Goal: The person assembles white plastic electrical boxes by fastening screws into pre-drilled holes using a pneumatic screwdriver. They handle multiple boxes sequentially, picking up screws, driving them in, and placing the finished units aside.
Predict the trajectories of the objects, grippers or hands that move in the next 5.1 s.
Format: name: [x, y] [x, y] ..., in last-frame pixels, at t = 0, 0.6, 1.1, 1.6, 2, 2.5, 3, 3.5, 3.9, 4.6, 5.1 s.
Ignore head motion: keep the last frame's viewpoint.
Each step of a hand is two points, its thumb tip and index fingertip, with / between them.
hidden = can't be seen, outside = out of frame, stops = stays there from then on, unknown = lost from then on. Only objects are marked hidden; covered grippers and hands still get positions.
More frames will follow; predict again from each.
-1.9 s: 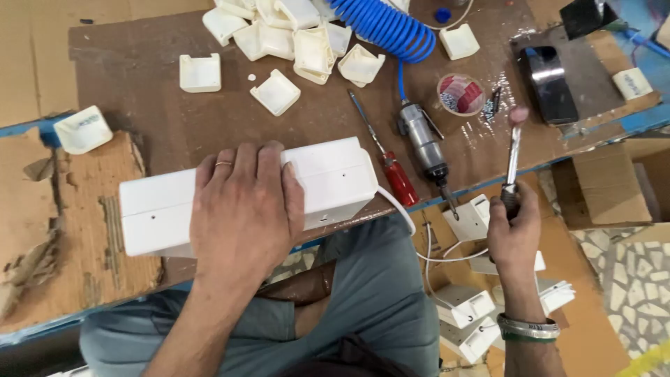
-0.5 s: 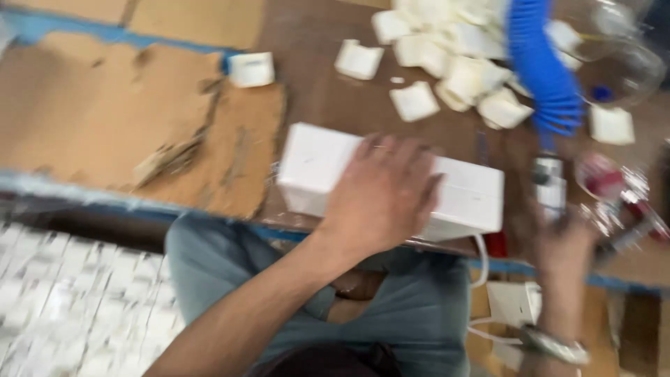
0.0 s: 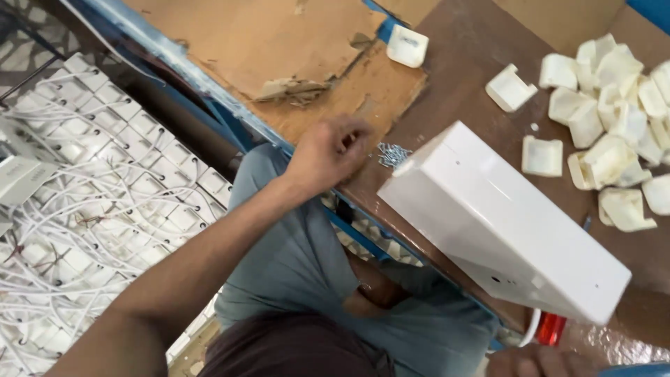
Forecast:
white electrical box with cord: [505, 225] [505, 225] [505, 225] [505, 225] [505, 225] [484, 226] [488, 226] [490, 229] [495, 232] [501, 231] [505, 228]
silver pneumatic screwdriver: [649, 345] [563, 354] [395, 269] [402, 255] [397, 243] [533, 153] [522, 146] [505, 121] [490, 121] [481, 123] [663, 285]
small silver screw: hidden hidden [392, 245] [392, 244] [396, 240] [449, 167] [452, 164] [447, 164] [445, 165] [447, 163] [468, 175]
left hand: [363, 143]/[370, 131] [369, 159]/[366, 154] [377, 235]/[387, 230] [377, 243]/[391, 231] [382, 244]/[394, 222] [457, 187]/[462, 127] [461, 186]/[461, 127] [469, 175]/[468, 132] [467, 178]/[466, 122] [471, 176]/[467, 120] [355, 146]/[362, 134]

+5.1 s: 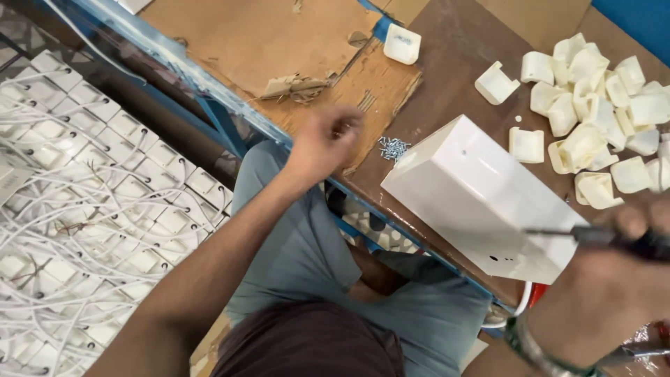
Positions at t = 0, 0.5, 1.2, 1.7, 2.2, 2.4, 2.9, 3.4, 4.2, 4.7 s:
white electrical box with cord: [484, 204] [484, 204] [484, 204] [484, 204] [484, 204] [484, 204] [475, 207] [465, 204] stops
silver pneumatic screwdriver: [644, 243] [627, 330] outside [642, 366] outside outside outside outside outside outside
small silver screw: hidden hidden [488, 300] [513, 316] [530, 312] [553, 329] [667, 285] [656, 270] [635, 264] [639, 261]
left hand: [354, 130]/[361, 118] [372, 139]/[375, 140] [472, 302]/[476, 285] [485, 318]/[516, 288] [496, 314]/[534, 280] [514, 329]/[556, 296] [598, 293]/[653, 247] [584, 271]/[637, 229] [588, 269]/[633, 228] [585, 278]/[630, 230]
right hand: outside [660, 318]/[632, 321] outside/[650, 304] [606, 352]/[589, 348] outside/[622, 363] outside outside outside outside outside

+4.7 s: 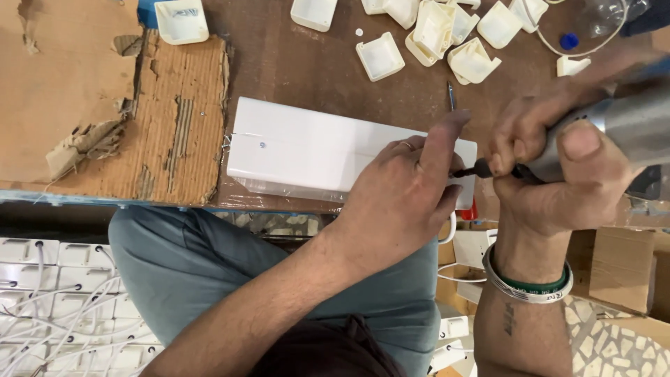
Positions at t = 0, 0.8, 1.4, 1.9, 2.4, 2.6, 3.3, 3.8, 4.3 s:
white electrical box with cord: [351, 153] [349, 155] [356, 165] [360, 172] [359, 180] [365, 183] [357, 223] [346, 264] [393, 152]
silver pneumatic screwdriver: [597, 138] [602, 142] outside [533, 172] [488, 181] [510, 194] stops
small silver screw: [453, 174] [452, 179] [480, 222] [480, 222] [480, 222] [480, 222] hidden hidden hidden
left hand: [453, 191]/[458, 117] [453, 193]/[459, 121] [458, 205]/[462, 144] [320, 204]/[279, 118] [320, 217]/[278, 133] [325, 221]/[283, 140] [272, 232]/[256, 200] [265, 262]/[252, 243] [317, 203]/[278, 106]
right hand: [578, 142]/[564, 86] [544, 138]/[560, 109] [571, 115]/[645, 55] [500, 167]/[534, 156] [473, 178]/[500, 159] [468, 200]/[481, 161] [485, 231]/[458, 217] [420, 252]/[416, 253] [422, 209]/[443, 177]

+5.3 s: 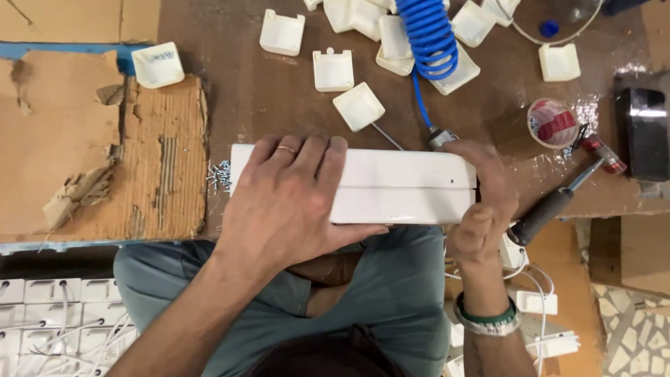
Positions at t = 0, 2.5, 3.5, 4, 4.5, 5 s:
silver pneumatic screwdriver: [444, 141] [444, 141] [444, 141] [458, 145] [632, 200] [511, 322]
left hand: [379, 231]/[329, 143] [223, 226]/[228, 222] [314, 287]/[331, 278] [307, 280]/[326, 272] [338, 280]/[350, 275] [363, 290]/[378, 278]

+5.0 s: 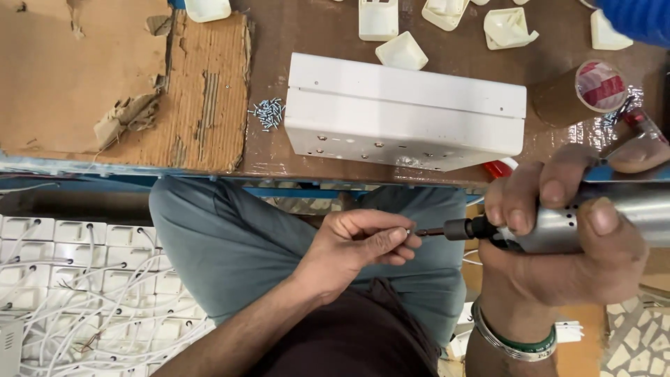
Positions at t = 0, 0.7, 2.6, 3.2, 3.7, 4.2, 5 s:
white electrical box with cord: [405, 113] [405, 113] [405, 113] [380, 151] [377, 152] [378, 148] [382, 147]
silver pneumatic screwdriver: [571, 223] [563, 221] [581, 237] outside outside outside [669, 99]
small silver screw: [409, 231] [412, 227] [451, 235] [520, 167] [490, 146] [488, 142] [478, 141]
left hand: [397, 234]/[411, 226] [400, 231]/[413, 221] [343, 219]/[323, 190] [481, 204]/[449, 135] [473, 201]/[437, 150] [474, 206]/[443, 153] [478, 197]/[442, 146]
right hand: [590, 214]/[608, 188] [585, 212]/[597, 185] [654, 215]/[628, 213] outside [661, 85]/outside [600, 83]/[615, 47] [619, 98]/[638, 66]

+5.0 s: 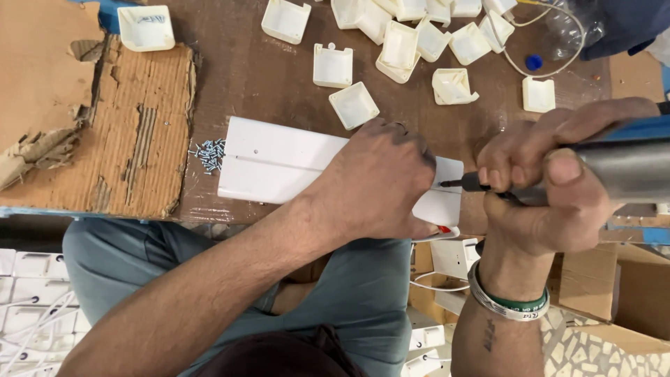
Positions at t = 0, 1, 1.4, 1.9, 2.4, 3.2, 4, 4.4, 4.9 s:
white electrical box with cord: [340, 175] [213, 190] stops
silver pneumatic screwdriver: [597, 173] [542, 244] [306, 266] [270, 252] [287, 251] [316, 244] [317, 245] [304, 257] [328, 117]
small silver screw: hidden hidden hidden [236, 256] [240, 274] [236, 278] [240, 277] [243, 277] [230, 172]
left hand: [431, 232]/[400, 181] [199, 271]/[219, 262] [198, 266]/[216, 240] [222, 269]/[247, 262] [213, 278]/[232, 257] [226, 286]/[239, 264] [219, 284]/[234, 256] [223, 290]/[233, 255] [241, 181]/[187, 118]
right hand: [556, 163]/[569, 137] [540, 231]/[527, 212] [293, 267]/[309, 241] [262, 238]/[259, 205] [276, 236]/[283, 216] [318, 231]/[327, 241] [324, 221]/[313, 212] [268, 249]/[306, 217] [332, 50]/[311, 77]

